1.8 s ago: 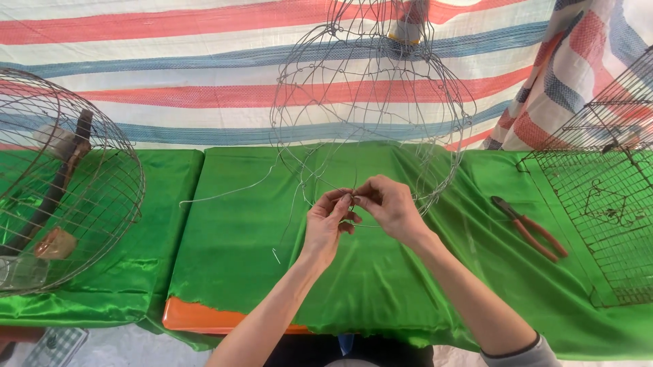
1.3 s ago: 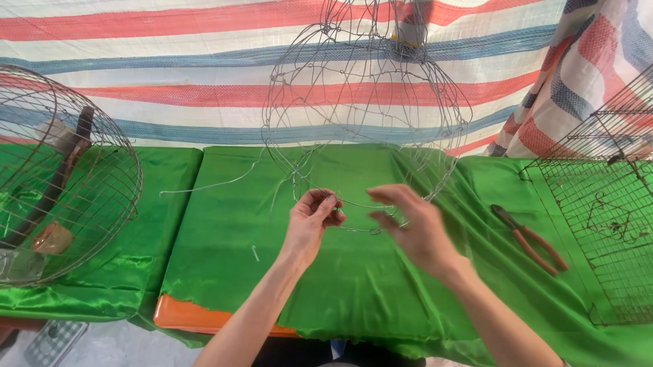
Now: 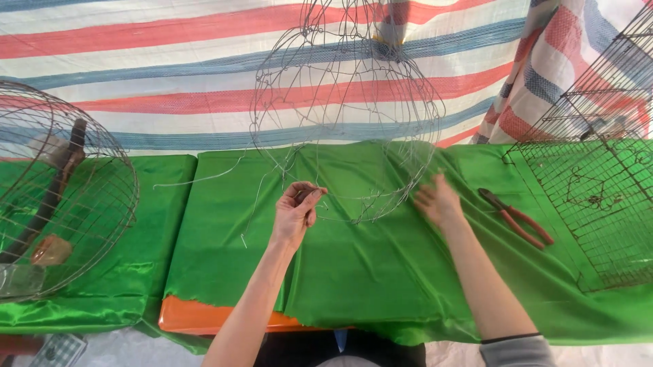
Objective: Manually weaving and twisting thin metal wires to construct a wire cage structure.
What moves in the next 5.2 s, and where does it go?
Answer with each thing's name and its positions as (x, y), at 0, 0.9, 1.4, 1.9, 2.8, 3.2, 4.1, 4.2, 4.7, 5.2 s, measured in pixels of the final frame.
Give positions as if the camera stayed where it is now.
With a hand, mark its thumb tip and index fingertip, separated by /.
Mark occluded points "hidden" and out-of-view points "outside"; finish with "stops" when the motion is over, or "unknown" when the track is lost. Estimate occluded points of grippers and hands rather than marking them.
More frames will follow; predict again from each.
dome-shaped woven silver wire cage: (348, 110) (346, 124) (345, 120) (344, 121) (345, 123) (344, 122) (335, 123) stops
left hand: (319, 193)/(313, 187) (321, 217)/(314, 213) (319, 215)/(316, 216) (315, 218)/(307, 214) (319, 228)/(316, 225) (321, 229)/(316, 223) (321, 222)/(315, 215) (321, 224)/(316, 218) (322, 220)/(314, 213) (322, 216)/(315, 209)
right hand: (443, 174)/(436, 178) (445, 164)/(424, 169) (428, 143)/(424, 153) (429, 146)/(420, 145) (453, 179)/(446, 164) (351, 216)/(338, 195) (328, 249)/(321, 243) (324, 242)/(320, 236) (342, 239)/(333, 228) (319, 213)/(314, 212)

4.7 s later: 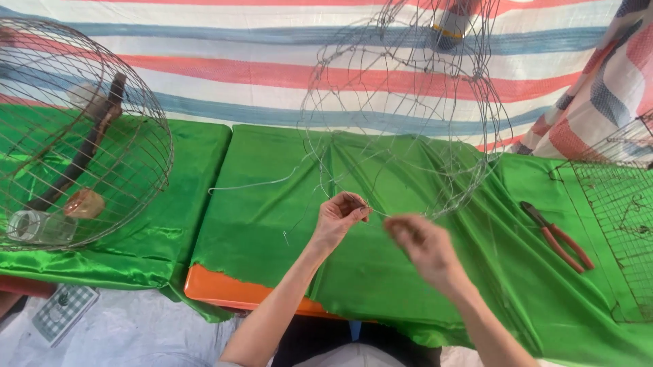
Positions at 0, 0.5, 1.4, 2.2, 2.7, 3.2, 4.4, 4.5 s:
dome-shaped woven silver wire cage: (405, 112) (406, 110) (406, 106) (410, 103) (412, 95) (421, 96) (413, 95) (415, 95)
left hand: (372, 212)/(364, 203) (373, 208)/(366, 200) (372, 203)/(367, 192) (372, 207)/(374, 194) (359, 199)/(365, 186) (349, 80)/(352, 54) (342, 72)/(349, 67) (343, 72)/(350, 63)
right hand: (395, 235)/(385, 222) (372, 205)/(367, 202) (372, 199)/(372, 202) (378, 187)/(377, 190) (380, 183)/(380, 183) (383, 191)/(381, 192) (377, 195)/(376, 197) (377, 196)/(376, 199)

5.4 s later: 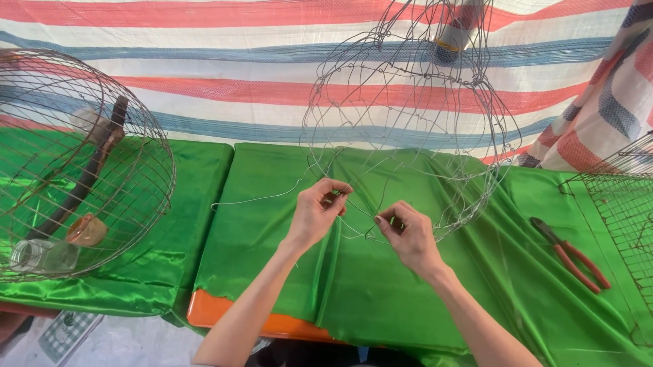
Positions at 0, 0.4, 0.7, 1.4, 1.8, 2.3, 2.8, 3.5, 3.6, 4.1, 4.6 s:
left hand: (344, 198)/(351, 192) (340, 206)/(343, 188) (343, 219)/(339, 187) (340, 214)/(321, 190) (359, 236)/(363, 226) (374, 242)/(367, 231) (370, 240)/(364, 231) (369, 243)/(365, 233) (366, 261)/(365, 256) (381, 224)/(382, 206) (382, 220)/(376, 212)

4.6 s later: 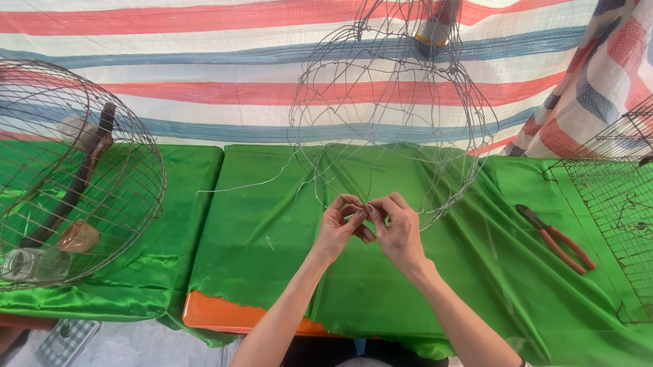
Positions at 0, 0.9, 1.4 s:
left hand: (368, 212)/(362, 204) (363, 226)/(355, 220) (365, 205)/(359, 201)
right hand: (370, 208)/(367, 212) (381, 234)/(378, 219) (390, 252)/(383, 243)

